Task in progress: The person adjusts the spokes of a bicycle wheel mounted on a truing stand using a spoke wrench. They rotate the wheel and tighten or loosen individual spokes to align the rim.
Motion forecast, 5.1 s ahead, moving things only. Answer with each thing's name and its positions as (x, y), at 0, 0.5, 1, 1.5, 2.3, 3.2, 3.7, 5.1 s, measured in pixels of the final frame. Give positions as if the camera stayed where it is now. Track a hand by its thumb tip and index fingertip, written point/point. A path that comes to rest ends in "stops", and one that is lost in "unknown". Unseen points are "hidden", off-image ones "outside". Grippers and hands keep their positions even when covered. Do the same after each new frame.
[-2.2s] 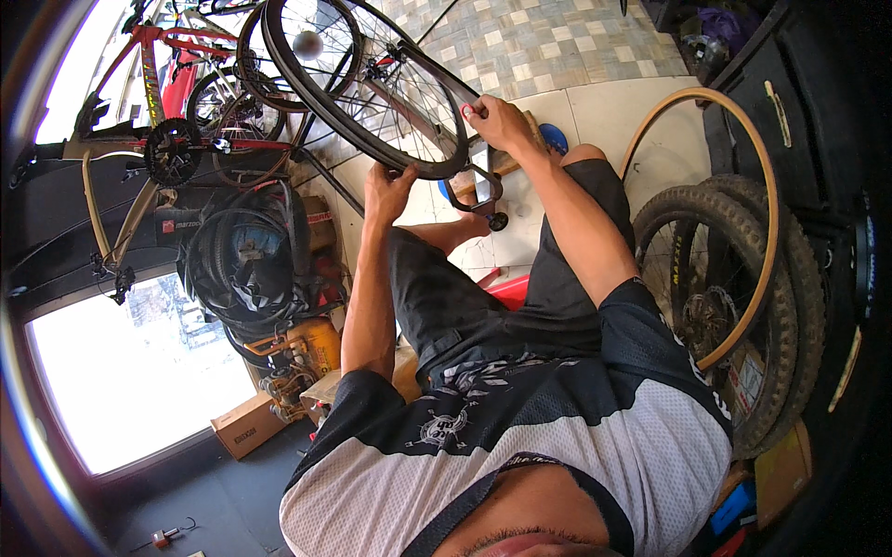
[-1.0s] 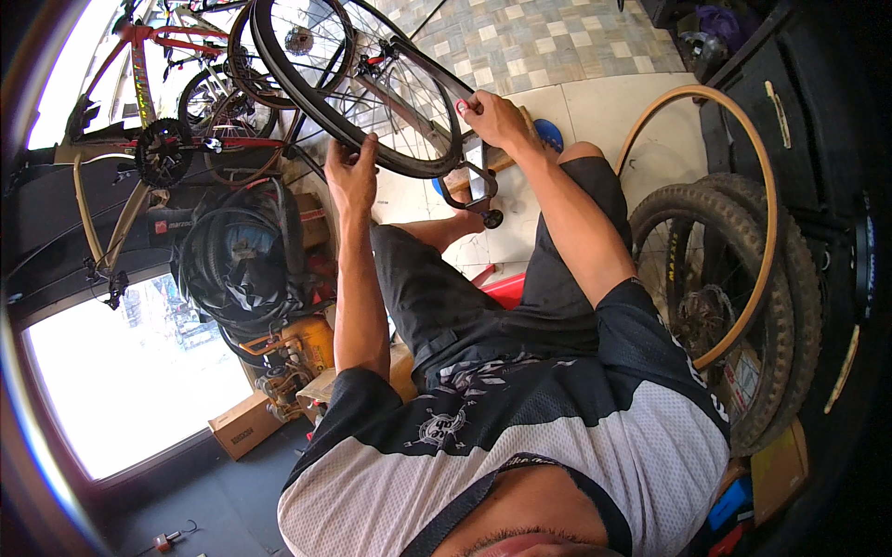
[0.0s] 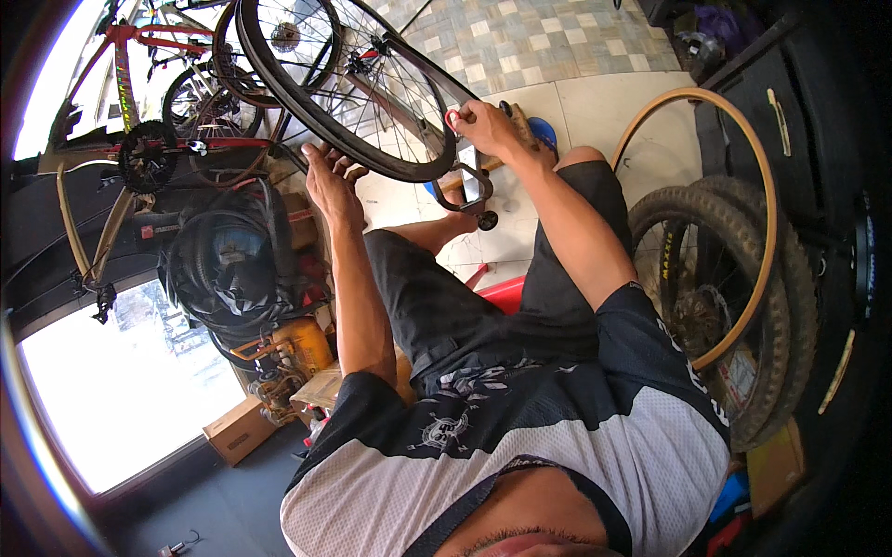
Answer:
red spoke wrench: (452, 120) (440, 144) (436, 143) (446, 143) (441, 143) (433, 146) (441, 145) (430, 146)
left hand: (320, 145)/(341, 143) (426, 133)/(429, 134) (431, 143)/(437, 153) (440, 138)/(436, 154) (436, 142)/(435, 155) (430, 144)/(436, 153) (439, 147)/(439, 156) (422, 137)/(424, 142)
right hand: (454, 122)/(463, 120) (438, 151)/(449, 150) (434, 154)/(444, 148) (444, 151)/(448, 148) (440, 152)/(444, 148) (437, 153)/(444, 148) (440, 153)/(443, 149) (429, 155)/(440, 151)

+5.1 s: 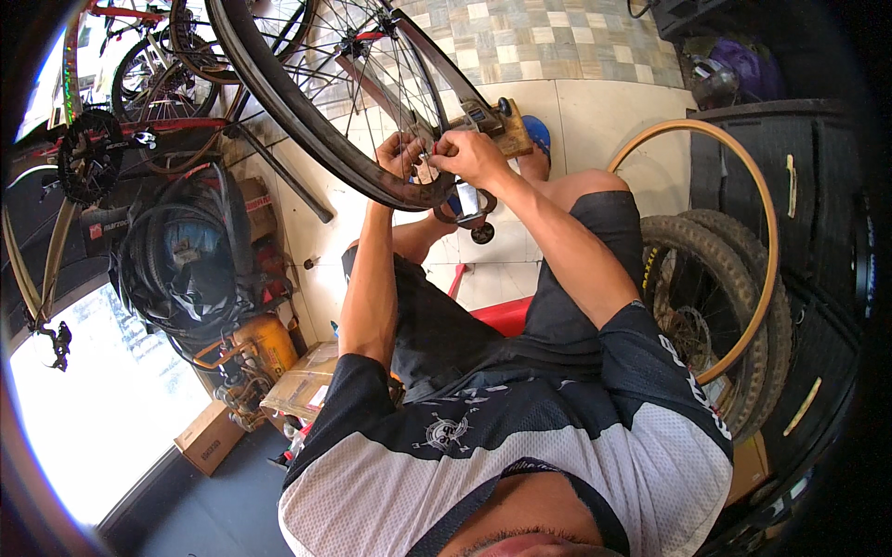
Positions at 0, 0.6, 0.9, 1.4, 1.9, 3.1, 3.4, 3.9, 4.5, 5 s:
black spoked bicycle wheel: (337, 65) (337, 64) (340, 63) (339, 64) (338, 63) (334, 61) (338, 52) (342, 52) (343, 50) (355, 50)
red spoke wrench: (431, 150) (429, 153) (436, 149) (439, 139) (442, 143) (435, 145) (449, 121) (475, 107) stops
left hand: (421, 138)/(420, 142) (424, 150)/(432, 152) (434, 146)/(426, 159) (408, 133)/(417, 140) (433, 135)/(433, 137) (412, 136)/(420, 153) (398, 142)/(411, 144) (400, 143)/(409, 141) (423, 145)/(422, 141) (380, 132)/(382, 132)
right hand: (431, 161)/(441, 155) (430, 162)/(438, 155) (437, 159)/(441, 153) (442, 146)/(449, 142) (440, 152)/(448, 148) (440, 150)/(441, 143) (458, 124)/(462, 119) (482, 112)/(485, 105) stops

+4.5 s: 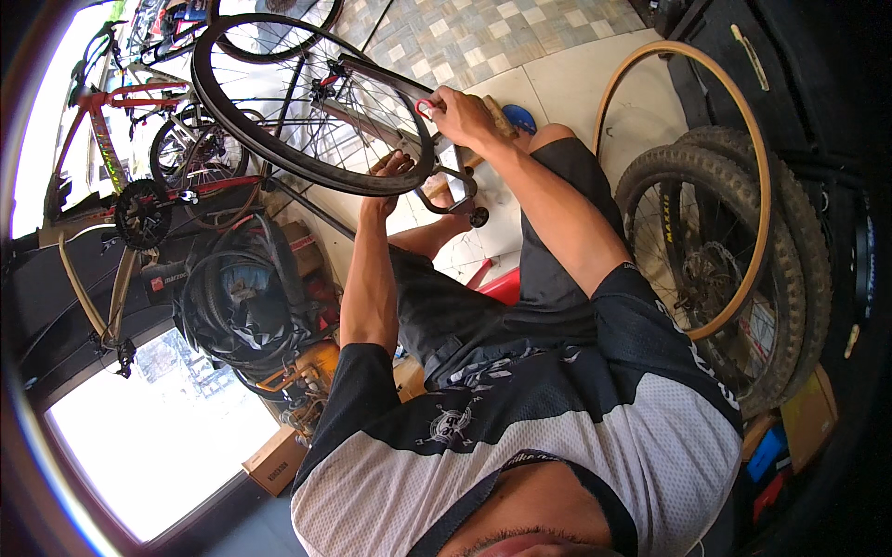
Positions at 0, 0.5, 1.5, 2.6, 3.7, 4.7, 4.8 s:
left hand: (398, 153)/(403, 151) (352, 150)/(361, 152) (298, 160)/(314, 147) (255, 155)/(282, 139) (277, 158)/(299, 148) (278, 152)/(298, 144) (302, 161)/(322, 154)

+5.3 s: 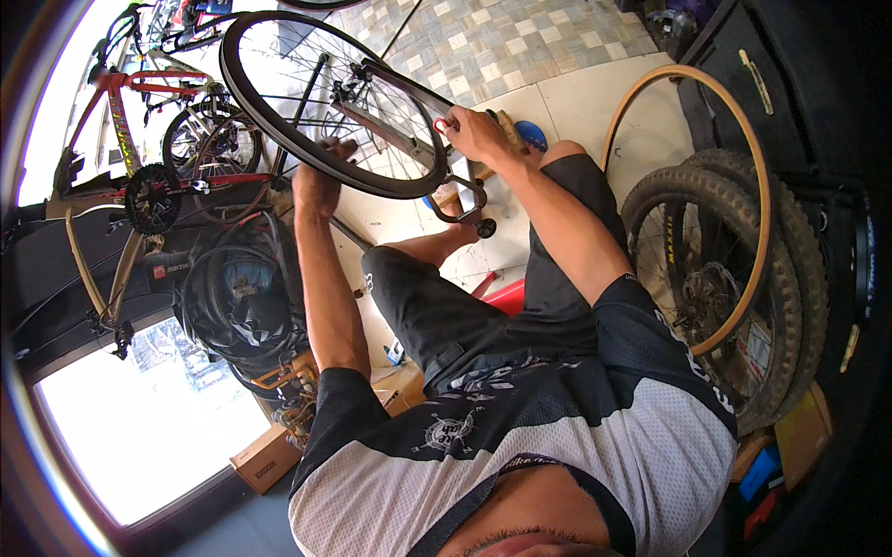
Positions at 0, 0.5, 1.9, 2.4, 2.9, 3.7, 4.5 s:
left hand: (309, 140)/(335, 140) (341, 161)/(366, 160) (327, 163)/(339, 159) (334, 164)/(348, 160) (329, 155)/(335, 143) (303, 137)/(324, 125) (332, 147)/(343, 143)

